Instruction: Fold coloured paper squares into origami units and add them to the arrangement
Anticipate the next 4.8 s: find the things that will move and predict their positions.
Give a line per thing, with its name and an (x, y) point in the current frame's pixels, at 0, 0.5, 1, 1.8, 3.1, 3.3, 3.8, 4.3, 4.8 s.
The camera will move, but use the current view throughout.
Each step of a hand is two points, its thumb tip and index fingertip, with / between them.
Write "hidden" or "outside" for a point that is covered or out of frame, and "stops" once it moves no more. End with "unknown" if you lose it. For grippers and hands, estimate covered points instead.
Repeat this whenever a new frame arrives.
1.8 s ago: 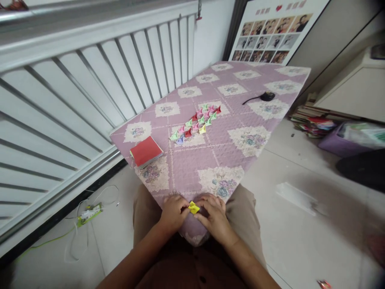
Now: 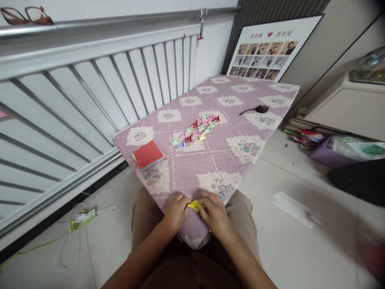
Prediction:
yellow origami unit: (194, 206) (193, 204) (196, 200) (201, 194) (210, 181) (217, 168) (203, 144) (197, 142) (196, 142)
left hand: (187, 206)/(191, 204) (186, 206)/(192, 204) (190, 206)/(195, 206) (193, 199)/(197, 199) (187, 169)/(186, 163) stops
right hand: (200, 205)/(198, 204) (198, 201)/(194, 202) (202, 200)/(196, 202) (209, 198)/(207, 199) (214, 187)/(210, 188) (220, 173)/(216, 173) (207, 148)/(205, 151) (200, 144)/(198, 146) (199, 144)/(198, 146)

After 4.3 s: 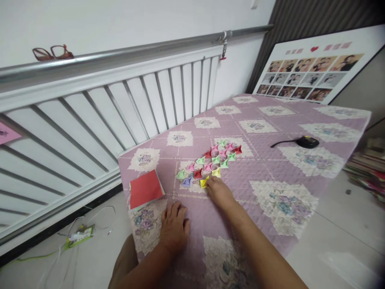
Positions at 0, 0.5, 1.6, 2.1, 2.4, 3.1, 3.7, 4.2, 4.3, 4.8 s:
left hand: (186, 221)/(187, 210) (186, 221)/(187, 210) (185, 221)/(187, 210) (186, 221)/(187, 210) (185, 221)/(187, 210) (186, 221)/(187, 210) (186, 221)/(188, 210) (186, 222)/(186, 212) (186, 222)/(186, 212) (179, 236)/(184, 231)
right hand: (209, 185)/(206, 187) (208, 185)/(206, 186) (210, 188)/(209, 186) (208, 186)/(207, 186) (208, 185)/(207, 187) (210, 186)/(208, 187) (215, 187)/(213, 186) (208, 239)/(206, 224) (205, 249)/(205, 231) (203, 261)/(203, 240)

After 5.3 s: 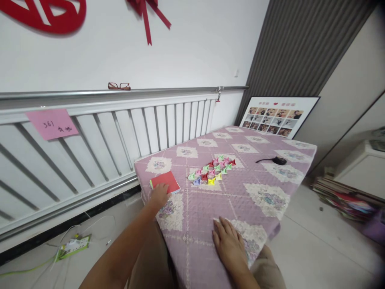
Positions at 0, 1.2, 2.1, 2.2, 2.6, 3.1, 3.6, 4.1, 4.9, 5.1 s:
red paper square: (165, 182) (162, 179) (162, 181) (163, 180) (163, 180) (163, 181) (163, 181) (162, 180) (200, 238) (202, 245)
left hand: (170, 193)/(169, 186) (164, 184)/(164, 188) (167, 186)/(165, 192) (167, 187)/(165, 192) (167, 187)/(165, 192) (166, 186)/(165, 191) (167, 191)/(168, 189) (165, 184)/(165, 185) (203, 278)/(206, 262) (189, 274)/(193, 248)
right hand: (216, 232)/(215, 222) (215, 231)/(215, 222) (217, 233)/(215, 223) (217, 233)/(215, 223) (216, 232)/(215, 223) (216, 232)/(215, 223) (216, 232)/(215, 222) (216, 232)/(215, 223) (220, 256)/(213, 250) (223, 263)/(216, 257)

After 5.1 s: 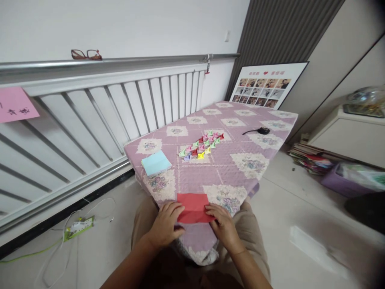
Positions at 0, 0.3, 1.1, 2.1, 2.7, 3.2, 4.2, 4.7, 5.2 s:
left hand: (183, 229)/(185, 210) (180, 214)/(182, 214) unknown
right hand: (211, 217)/(205, 214) (208, 212)/(206, 210) (208, 206)/(208, 197) (203, 211)/(204, 199) (191, 214)/(189, 212) (192, 210)/(193, 215) (193, 209)/(196, 212) (205, 206)/(204, 198) (207, 205)/(203, 200)

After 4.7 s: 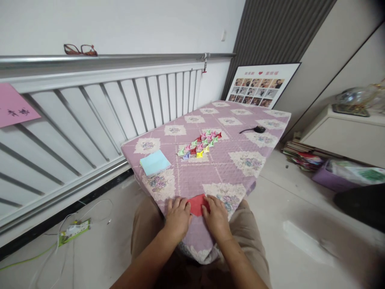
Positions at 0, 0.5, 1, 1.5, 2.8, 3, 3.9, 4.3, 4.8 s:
red paper square: (196, 205) (198, 205) (197, 207) (191, 212) (190, 219) (192, 220) (203, 227) (201, 219) (197, 220)
left hand: (191, 214)/(191, 204) (197, 217)/(192, 206) (189, 210)/(192, 210) (183, 216)/(190, 214) (190, 207)/(192, 205) (191, 208)/(193, 206) (197, 219)/(196, 217) (199, 224)/(199, 224) (200, 225)/(203, 236)
right hand: (206, 205)/(204, 197) (207, 204)/(204, 199) (203, 218)/(202, 203) (207, 219)/(199, 213) (201, 223)/(194, 217) (202, 215)/(198, 208) (207, 205)/(208, 202) (201, 217)/(203, 224) (207, 220)/(203, 215)

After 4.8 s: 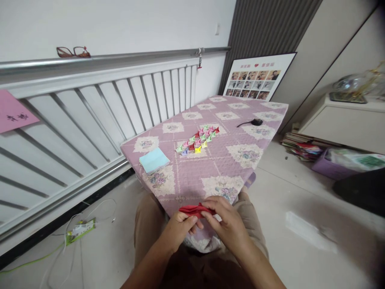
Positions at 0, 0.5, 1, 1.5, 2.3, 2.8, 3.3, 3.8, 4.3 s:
red paper square: (196, 210) (195, 211) (196, 213) (193, 213) (199, 216) (197, 221) (200, 228) (205, 226) (203, 217)
left hand: (198, 215)/(202, 226) (196, 215)/(200, 222) (194, 218)/(199, 222) (196, 222)/(199, 232) (192, 213)/(192, 215) (193, 217)/(195, 215) (198, 227)/(208, 215) (197, 230)/(195, 227) (195, 224)/(190, 218)
right hand: (205, 210)/(201, 205) (207, 213)/(203, 209) (202, 217)/(206, 221) (199, 218)/(200, 224) (203, 211)/(197, 217) (201, 226)/(194, 230) (201, 234)/(199, 237) (208, 226)/(206, 230) (210, 222)/(202, 221)

